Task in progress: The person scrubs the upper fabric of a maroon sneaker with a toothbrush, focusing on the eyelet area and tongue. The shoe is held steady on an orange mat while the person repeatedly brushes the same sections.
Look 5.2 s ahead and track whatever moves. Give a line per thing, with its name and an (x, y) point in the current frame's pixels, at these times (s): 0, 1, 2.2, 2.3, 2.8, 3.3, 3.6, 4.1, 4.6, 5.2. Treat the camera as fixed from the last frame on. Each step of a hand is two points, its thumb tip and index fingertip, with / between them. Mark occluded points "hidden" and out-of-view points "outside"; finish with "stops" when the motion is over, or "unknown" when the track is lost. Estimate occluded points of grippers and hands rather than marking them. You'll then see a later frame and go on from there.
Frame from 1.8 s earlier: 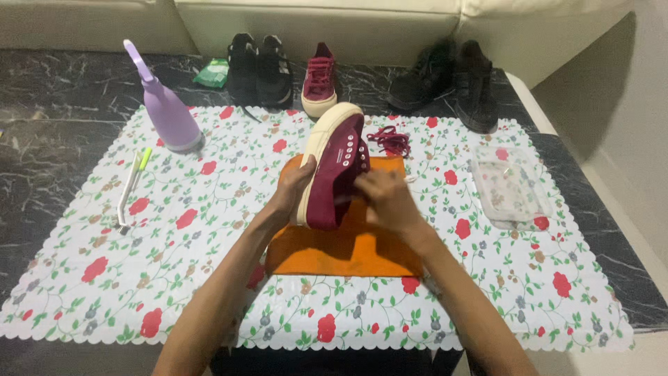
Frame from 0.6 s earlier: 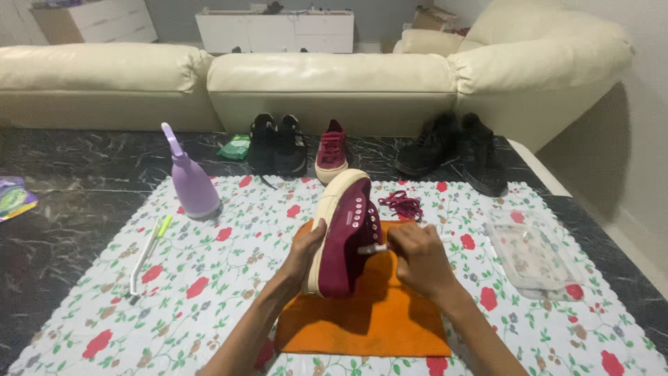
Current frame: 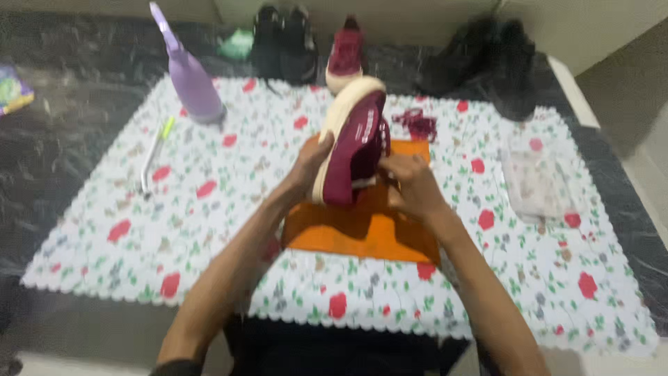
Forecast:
unlaced maroon sneaker: (352, 141) (339, 150) (338, 149) (336, 151) (338, 159) stops
white toothbrush: (372, 182) (376, 179) (364, 197) (370, 180) (374, 187) (365, 192) (373, 190) (383, 174) (390, 173) (392, 164)
left hand: (339, 136)/(354, 141) (317, 145)/(337, 153) (316, 141)/(337, 147) (319, 142)/(335, 146) (321, 142)/(342, 154) (325, 146)/(341, 162) (328, 146)/(343, 159) (322, 147)/(342, 158) (317, 142)/(339, 149) (320, 146)/(339, 156)
right hand: (394, 188)/(378, 174) (398, 182)/(387, 180) (374, 189)/(374, 197) (382, 191)/(377, 187) (400, 186)/(386, 185) (384, 191)/(374, 189) (398, 189)/(389, 186) (389, 173)/(390, 178) (397, 162)/(398, 171) (398, 163)/(398, 169)

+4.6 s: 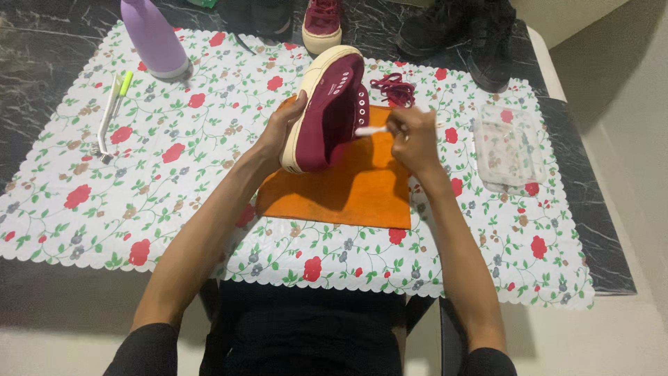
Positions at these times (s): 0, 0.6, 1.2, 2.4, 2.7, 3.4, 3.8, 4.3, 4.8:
unlaced maroon sneaker: (326, 110) (326, 115) (333, 136) (336, 136) (335, 135) (330, 120) stops
white toothbrush: (381, 129) (384, 120) (378, 133) (394, 127) (395, 123) (386, 127) stops
left hand: (308, 91)/(330, 101) (311, 96)/(330, 108) (329, 120)/(342, 136) (332, 117)/(343, 137) (333, 113)/(345, 136) (323, 102)/(343, 122) (323, 101)/(341, 118) (315, 99)/(337, 113) (316, 103)/(336, 115)
right hand: (390, 119)/(389, 128) (390, 120)/(390, 126) (389, 133)/(387, 137) (401, 117)/(400, 123) (402, 115)/(401, 121) (391, 119)/(391, 125) (388, 120)/(391, 128) (389, 117)/(389, 126) (392, 115)/(392, 128)

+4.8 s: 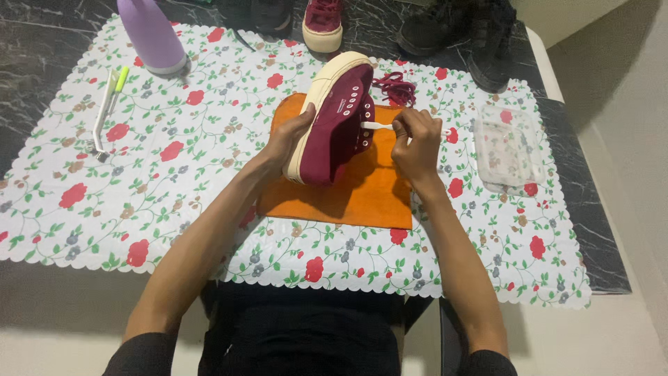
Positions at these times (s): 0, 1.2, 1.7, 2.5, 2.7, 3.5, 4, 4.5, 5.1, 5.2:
white toothbrush: (387, 126) (389, 126) (384, 132) (384, 130) (387, 131) (375, 139) (392, 124) (380, 133) (396, 123) (392, 128)
left hand: (319, 103)/(338, 116) (318, 104)/(343, 113) (320, 106)/(342, 114) (311, 109)/(335, 116) (311, 101)/(335, 109) (303, 98)/(326, 100) (308, 102)/(330, 104) (316, 111)/(339, 116) (320, 110)/(340, 125) (320, 115)/(337, 129)
right hand: (394, 116)/(394, 129) (394, 120)/(395, 131) (393, 119)/(392, 132) (386, 125)/(387, 135) (394, 122)/(395, 132) (382, 129)/(385, 137) (397, 122)/(397, 132) (394, 124)/(393, 134) (408, 115)/(407, 124) (398, 121)/(401, 129)

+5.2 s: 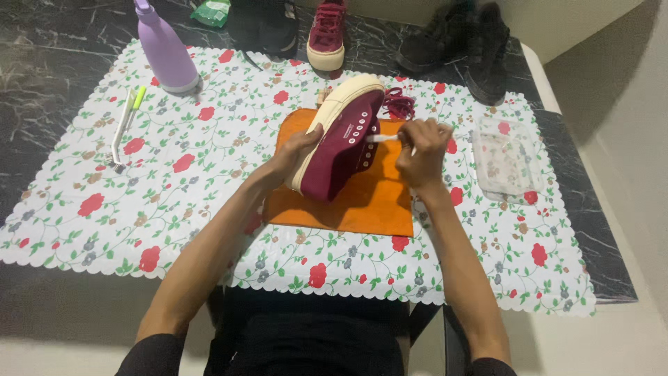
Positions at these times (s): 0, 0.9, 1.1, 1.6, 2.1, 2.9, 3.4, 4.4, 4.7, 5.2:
unlaced maroon sneaker: (338, 137) (342, 141) (340, 131) (337, 126) (348, 137) (357, 141) (345, 136) stops
white toothbrush: (392, 138) (388, 145) (398, 136) (371, 134) (369, 145) (440, 110) (408, 120) (384, 131) (368, 131) (383, 131)
left hand: (323, 125)/(340, 139) (329, 129)/(340, 155) (327, 118)/(351, 138) (318, 117)/(339, 124) (335, 129)/(355, 134) (333, 129)/(354, 134) (331, 121)/(347, 124) (333, 121)/(346, 123) (323, 123)/(338, 130) (341, 122)/(352, 124)
right hand: (398, 131)/(401, 139) (399, 133)/(401, 142) (402, 128)/(402, 138) (350, 154)/(369, 132) (363, 151)/(372, 145) (430, 111)/(430, 119) (402, 130)/(418, 116) (391, 132)/(386, 128) (384, 137)/(379, 130) (386, 135)/(378, 128)

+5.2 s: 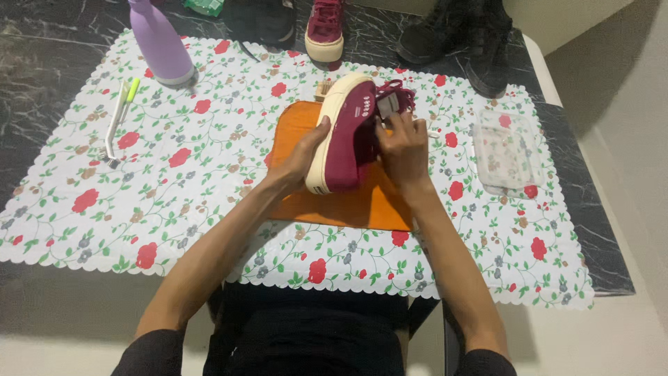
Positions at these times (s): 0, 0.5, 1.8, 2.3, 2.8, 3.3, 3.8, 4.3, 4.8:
unlaced maroon sneaker: (343, 133) (342, 128) (342, 129) (344, 127) (339, 125) (339, 122) (338, 119) stops
white toothbrush: (383, 124) (376, 120) (371, 129) (374, 128) (363, 143) (374, 126) (373, 128) (360, 138) (356, 145)
left hand: (341, 115)/(351, 117) (328, 117)/(344, 121) (341, 109)/(348, 114) (333, 106)/(347, 110) (331, 111)/(340, 111) (335, 112)/(343, 109) (328, 103)/(337, 105) (313, 104)/(332, 110) (325, 105)/(340, 107)
right hand: (386, 129)/(378, 122) (386, 128)/(383, 121) (384, 138)/(380, 141) (394, 138)/(385, 129) (375, 147)/(373, 148) (385, 136)/(383, 138) (390, 133)/(385, 134) (378, 139)/(376, 145) (371, 141)/(365, 142)

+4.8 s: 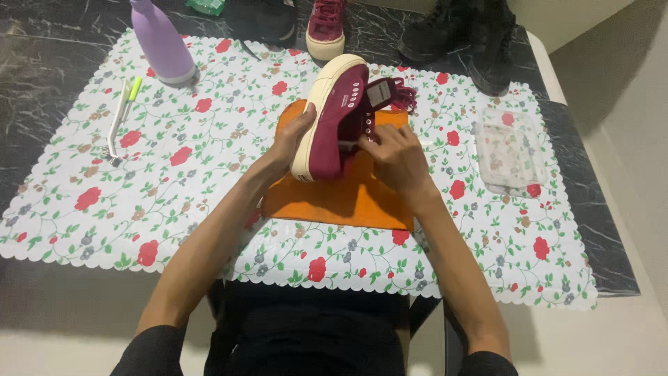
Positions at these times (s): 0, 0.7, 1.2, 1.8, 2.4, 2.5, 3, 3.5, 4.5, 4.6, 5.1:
unlaced maroon sneaker: (332, 118) (331, 113) (331, 117) (333, 111) (326, 115) (329, 119) (341, 154) (348, 113) (341, 130) (339, 130) (335, 128)
white toothbrush: (356, 143) (361, 135) (354, 147) (359, 136) (371, 126) (389, 114) (380, 124) (383, 124) (388, 123) (377, 135) (376, 132)
left hand: (323, 103)/(338, 106) (310, 100)/(330, 105) (316, 105)/(331, 110) (312, 100)/(328, 104) (300, 99)/(325, 106) (302, 104)/(326, 111) (330, 132)/(344, 143) (339, 123)/(344, 109) (321, 118)/(339, 126) (321, 116)/(338, 124) (322, 113)/(339, 125)
right hand: (371, 139)/(364, 140) (386, 134)/(371, 134) (373, 144)/(362, 145) (379, 143)/(371, 142) (382, 134)/(375, 136) (393, 120)/(386, 123) (385, 134)/(381, 128) (375, 118)/(372, 125) (391, 118)/(383, 117) (380, 131)/(375, 137) (379, 135)/(375, 146)

